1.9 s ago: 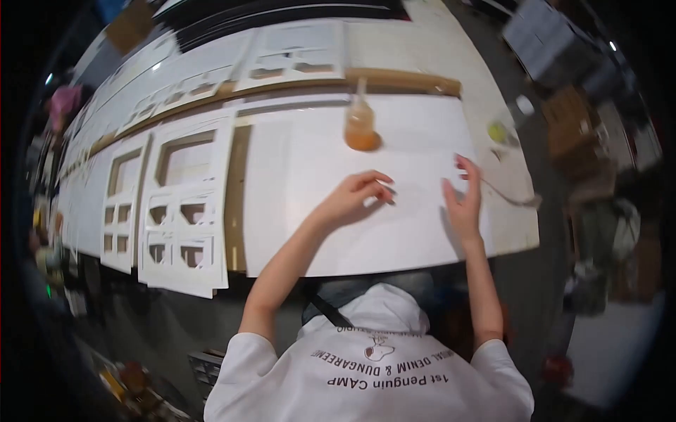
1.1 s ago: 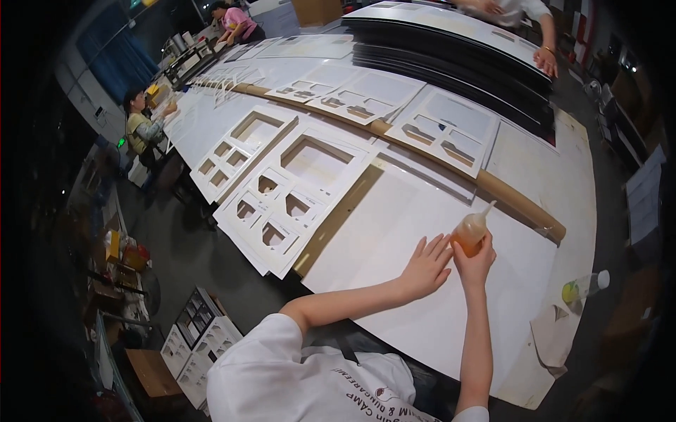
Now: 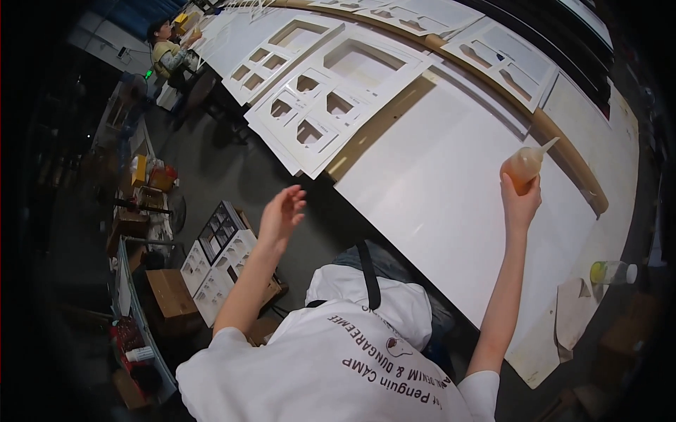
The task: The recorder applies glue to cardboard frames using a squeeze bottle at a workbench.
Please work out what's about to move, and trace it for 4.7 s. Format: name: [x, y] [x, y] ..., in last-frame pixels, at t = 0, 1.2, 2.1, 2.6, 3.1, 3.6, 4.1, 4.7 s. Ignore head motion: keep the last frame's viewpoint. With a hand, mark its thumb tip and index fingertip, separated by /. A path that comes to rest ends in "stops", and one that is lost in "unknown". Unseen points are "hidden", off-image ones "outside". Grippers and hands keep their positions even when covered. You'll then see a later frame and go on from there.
squeeze bottle of amber glue: [523, 167] [522, 167] [522, 160] [568, 206] [574, 231] [573, 235] [568, 231] [573, 240]
white die-cut cardboard frame: [333, 87] [340, 93] [342, 97] [486, 9] [622, 74] [591, 135] [577, 131] [577, 131]
left hand: [284, 187]/[296, 185] [296, 174]/[304, 161] [265, 132]/[290, 122] unknown
right hand: [507, 176]/[531, 167] [506, 177]/[531, 167] [505, 171]/[527, 162] [551, 206]/[568, 204] [557, 224]/[574, 222] [554, 227]/[571, 228] [549, 225]/[565, 225] [561, 234]/[575, 233]

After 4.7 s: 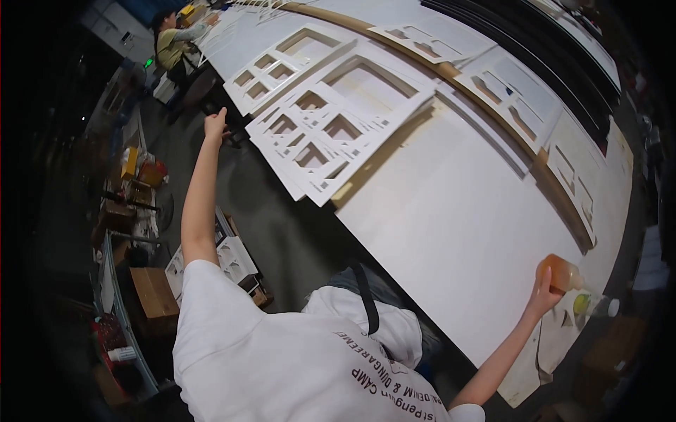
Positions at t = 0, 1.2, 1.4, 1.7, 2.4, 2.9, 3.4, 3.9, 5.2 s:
squeeze bottle of amber glue: [560, 275] [559, 291] [559, 297] [551, 301] [550, 302] [569, 295] [517, 318] [510, 321] [564, 301]
white die-cut cardboard frame: [283, 61] outside outside outside [374, 11] [374, 12] [374, 12] [374, 12] hidden
white die-cut cardboard frame: [336, 111] [336, 111] [336, 111] [336, 111] [336, 111] [336, 111] [352, 129] [333, 113] [464, 291]
left hand: [224, 106]/[218, 112] outside outside outside [332, 18]/[339, 22] [303, 186]/[314, 151] [273, 180]/[281, 170] [247, 141]/[252, 141] [391, 294]/[383, 308]
right hand: [549, 268]/[562, 267] [548, 285]/[558, 290] [549, 293]/[556, 297] [541, 298]/[547, 304] [538, 298]/[547, 303] [559, 289]/[575, 291] [505, 327]/[526, 308] [508, 342]/[507, 314] [562, 324]/[595, 296]

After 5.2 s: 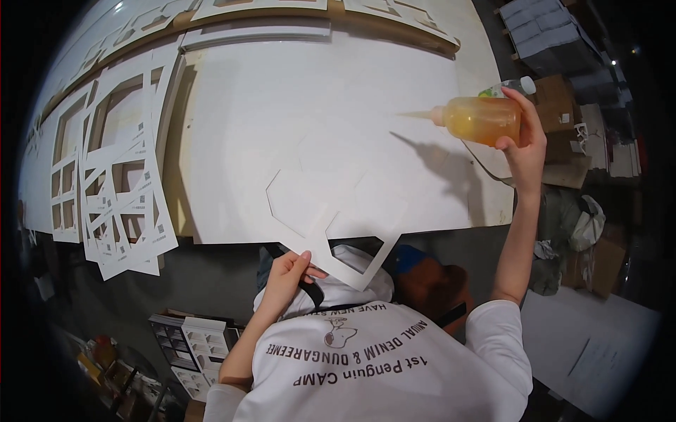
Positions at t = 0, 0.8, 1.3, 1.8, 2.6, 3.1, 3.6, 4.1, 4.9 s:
squeeze bottle of amber glue: [475, 119] [442, 91] [431, 85] [419, 99] [361, 171] [358, 189] [368, 206] [424, 177] [382, 207]
white die-cut cardboard frame: [364, 185] [365, 174] [361, 171] [358, 174] [358, 173] [357, 174] [357, 174] [334, 150] [334, 152]
left hand: [307, 252]/[315, 267] [317, 256]/[324, 269] [317, 256]/[326, 267] [317, 255]/[325, 268] [318, 253]/[327, 265] [321, 256]/[329, 265] [322, 253]/[328, 263] [299, 249]/[309, 258] [315, 257]/[321, 264]
right hand: [497, 145]/[507, 91] [450, 96]/[465, 80] [439, 89]/[454, 75] [428, 105]/[443, 89] [370, 184]/[384, 153] [361, 208]/[383, 173] [397, 213]/[396, 182] [433, 187]/[454, 166] [389, 220]/[405, 192]

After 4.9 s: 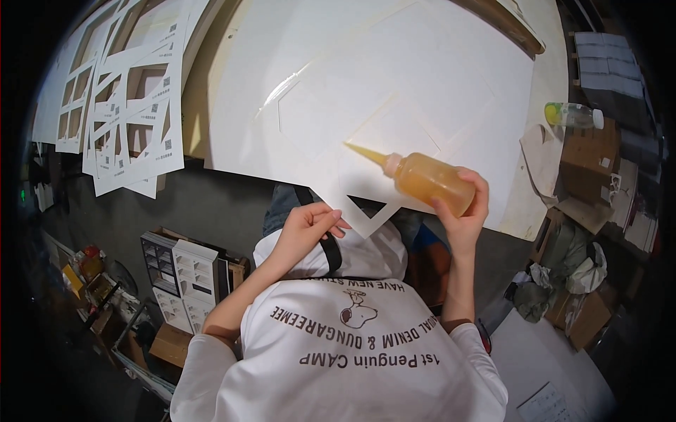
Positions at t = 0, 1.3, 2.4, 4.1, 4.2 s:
squeeze bottle of amber glue: [430, 181] [522, 185] [507, 177] [460, 170] [457, 153]
white die-cut cardboard frame: [391, 105] [380, 98] [378, 92] [409, 142] [405, 140]
left hand: [338, 213]/[342, 222] [314, 196]/[320, 203] [318, 199]/[321, 212] [302, 198]/[300, 214] [297, 192]/[297, 208]
right hand: [432, 198]/[459, 175] [537, 211]/[535, 188] [512, 186]/[531, 178] [465, 199]/[492, 157] [466, 175]/[492, 136]

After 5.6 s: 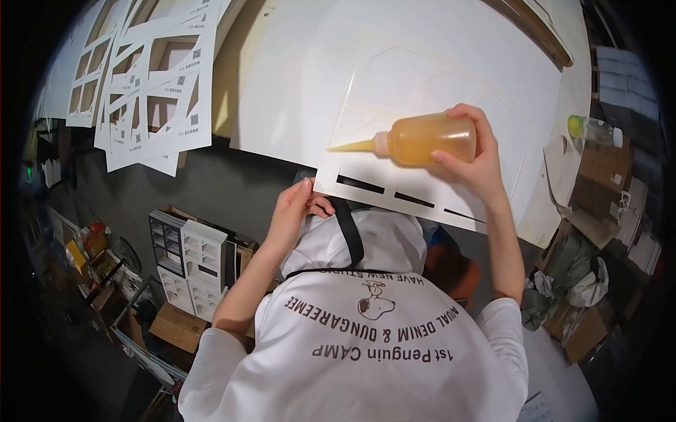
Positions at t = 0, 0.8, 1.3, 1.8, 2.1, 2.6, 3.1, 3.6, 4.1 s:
squeeze bottle of amber glue: [426, 140] [433, 162] [502, 135] [508, 79] [505, 75] [478, 117] [449, 171] [531, 110] [515, 91]
white die-cut cardboard frame: [428, 132] [430, 133] [440, 128] [413, 112] [411, 111] [415, 112] [415, 112] [394, 89] [394, 88]
left hand: [306, 179]/[330, 191] [301, 176]/[329, 185] [310, 161]/[333, 155] [284, 127]/[297, 121] [284, 126]/[296, 121] [286, 126]/[297, 121] [285, 127]/[296, 119] [251, 99]/[262, 88] [253, 96]/[263, 86]
right hand: [435, 155]/[451, 115] [433, 189]/[460, 142] [518, 154]/[529, 119] [518, 86]/[535, 71] [512, 81]/[528, 67] [484, 129]/[505, 104] [460, 185]/[478, 141] [542, 120]/[553, 107] [523, 97]/[537, 85]

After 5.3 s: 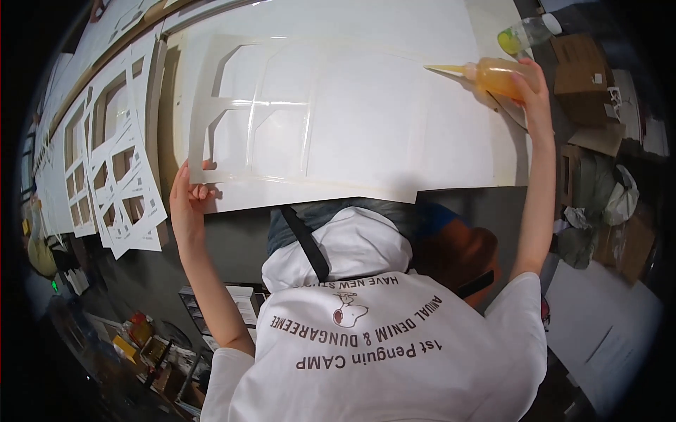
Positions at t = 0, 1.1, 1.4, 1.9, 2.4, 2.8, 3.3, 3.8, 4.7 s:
squeeze bottle of amber glue: [502, 78] [497, 158] [516, 144] [503, 86] [507, 91] [505, 89] [500, 87] [500, 93] [497, 95]
white die-cut cardboard frame: [309, 111] [308, 110] [308, 105] [131, 135] hidden hidden hidden hidden hidden
left hand: [185, 168]/[196, 155] [184, 167]/[199, 157] [166, 172]/[186, 155] [91, 310]/[58, 250] unknown
right hand: [515, 71]/[520, 62] [511, 164]/[522, 138] [545, 146]/[527, 125] [521, 97]/[494, 78] [518, 100]/[495, 81] [516, 98]/[492, 78] [514, 96]/[486, 77] [515, 102]/[487, 83] [516, 107]/[494, 89]

